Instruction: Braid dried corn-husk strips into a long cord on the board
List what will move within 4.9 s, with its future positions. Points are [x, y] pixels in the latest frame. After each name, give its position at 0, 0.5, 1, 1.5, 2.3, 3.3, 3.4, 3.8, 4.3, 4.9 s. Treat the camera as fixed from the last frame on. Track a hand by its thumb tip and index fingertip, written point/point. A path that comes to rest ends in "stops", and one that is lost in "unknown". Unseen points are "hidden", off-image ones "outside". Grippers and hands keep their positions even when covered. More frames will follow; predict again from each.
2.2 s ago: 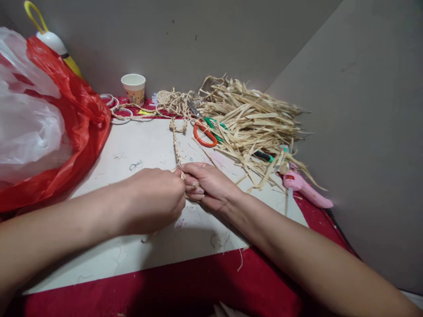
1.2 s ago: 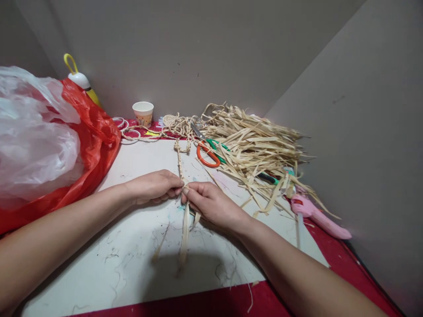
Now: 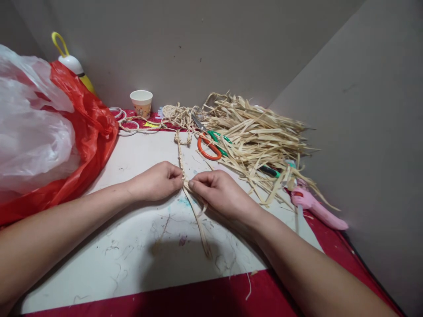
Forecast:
left hand: [186, 183]/[175, 190] [188, 183]/[180, 193] [191, 181]/[185, 190] [196, 182]/[188, 189] [181, 184]/[178, 197] [179, 220]/[182, 218] [185, 226]/[179, 234] [189, 189]/[189, 197] [186, 183]/[188, 194] [190, 183]/[184, 190]
right hand: [190, 185]/[202, 198] [187, 186]/[193, 200] [179, 206]/[188, 215] [186, 178]/[192, 196] [188, 186]/[196, 198] [185, 186]/[183, 195] [185, 185]/[189, 196] [185, 186]/[193, 196] [186, 184]/[189, 195] [188, 189]/[198, 199]

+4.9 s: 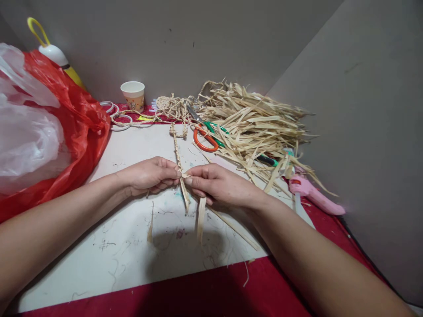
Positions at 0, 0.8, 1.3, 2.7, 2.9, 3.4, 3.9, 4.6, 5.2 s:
thin corn-husk strip: hidden hidden hidden [236, 218] [223, 230] [220, 228] [208, 223] [228, 211] [224, 211]
left hand: [185, 176]/[178, 184] [185, 179]/[181, 188] [185, 178]/[176, 186] [189, 177]/[185, 188] [189, 177]/[183, 189] [189, 179]/[183, 189] [188, 179]/[184, 190] [186, 179]/[186, 190] [187, 180]/[180, 188]
right hand: [183, 182]/[193, 192] [187, 181]/[189, 189] [185, 188]/[187, 199] [217, 188]/[224, 193] [202, 196]/[205, 195] [192, 192]/[203, 200] [183, 190]/[189, 189] [186, 186]/[191, 195] [183, 181]/[198, 185]

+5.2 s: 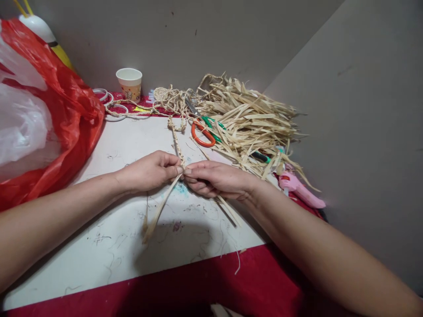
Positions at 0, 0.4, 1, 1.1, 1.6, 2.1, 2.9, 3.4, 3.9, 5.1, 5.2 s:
thin corn-husk strip: [222, 204] [217, 205] [211, 214] [210, 215] [207, 221] hidden hidden hidden hidden hidden hidden
left hand: [186, 174]/[179, 182] [180, 177]/[178, 187] [176, 180]/[172, 184] [174, 184]/[172, 186] [177, 201]/[182, 182] [191, 216]/[182, 226] [183, 174]/[183, 182] [188, 172]/[183, 184] [184, 174]/[175, 183] [187, 173]/[185, 182] [187, 172]/[185, 182]
right hand: [182, 174]/[196, 179] [183, 177]/[199, 179] [182, 175]/[195, 180] [182, 175]/[196, 180] [182, 173]/[196, 185] [185, 173]/[187, 181] [183, 171]/[186, 183] [183, 176]/[182, 185] [187, 178]/[196, 188] [172, 204]/[178, 215] [170, 214]/[184, 231]

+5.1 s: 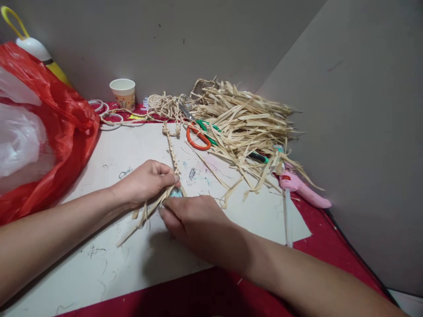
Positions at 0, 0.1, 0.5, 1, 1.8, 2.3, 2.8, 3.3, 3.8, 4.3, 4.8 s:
short corn-husk strip: hidden hidden hidden hidden hidden [275, 73] [342, 83] [277, 121] hidden hidden hidden
wide corn-husk strip: hidden hidden hidden hidden hidden hidden hidden hidden [246, 115] [268, 97] [284, 90]
right hand: [166, 212]/[173, 223] [163, 224]/[178, 240] [242, 102]/[240, 123] [272, 110]/[268, 105] [285, 102]/[275, 105] [269, 87]/[263, 97] [294, 82]/[280, 74] [275, 121]/[262, 107] [254, 100]/[249, 100] [262, 92]/[262, 99] [284, 80]/[277, 81]

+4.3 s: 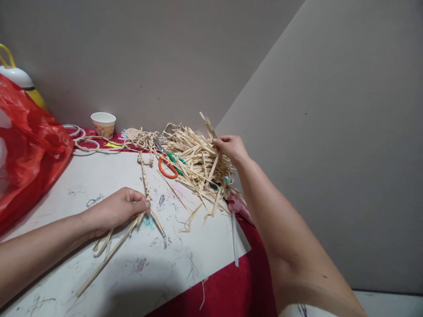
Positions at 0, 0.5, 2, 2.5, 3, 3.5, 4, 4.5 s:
wide corn-husk strip: [216, 145] [225, 143] hidden hidden hidden hidden hidden hidden
long corn-husk strip: hidden hidden [223, 149] [210, 165] [178, 206] [198, 215] [177, 230] [168, 230]
right hand: [212, 141]/[213, 145] [223, 137]/[221, 136] [224, 144]/[227, 146] [210, 162]/[210, 168] [192, 204]/[181, 201] [208, 188]/[214, 205] [158, 213]/[162, 211] [157, 209]/[160, 220]

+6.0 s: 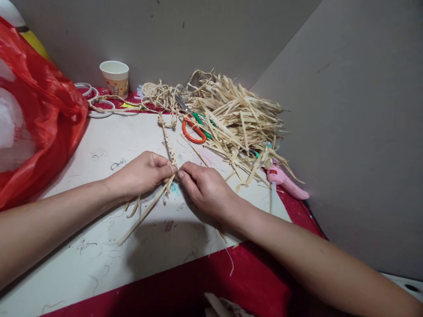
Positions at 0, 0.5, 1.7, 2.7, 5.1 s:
braided corn-husk cord: [170, 150] [169, 149] [170, 150] [171, 150] [164, 136]
long corn-husk strip: [215, 224] [219, 214] [222, 210] [210, 206] [198, 224]
left hand: [178, 173]/[172, 182] [180, 170]/[170, 179] [177, 173]/[168, 179] [180, 171]/[175, 181] [173, 173]/[158, 185]
right hand: [180, 174]/[181, 184] [178, 174]/[186, 185] [178, 182]/[181, 191] [180, 169]/[179, 180] [171, 173]/[176, 183]

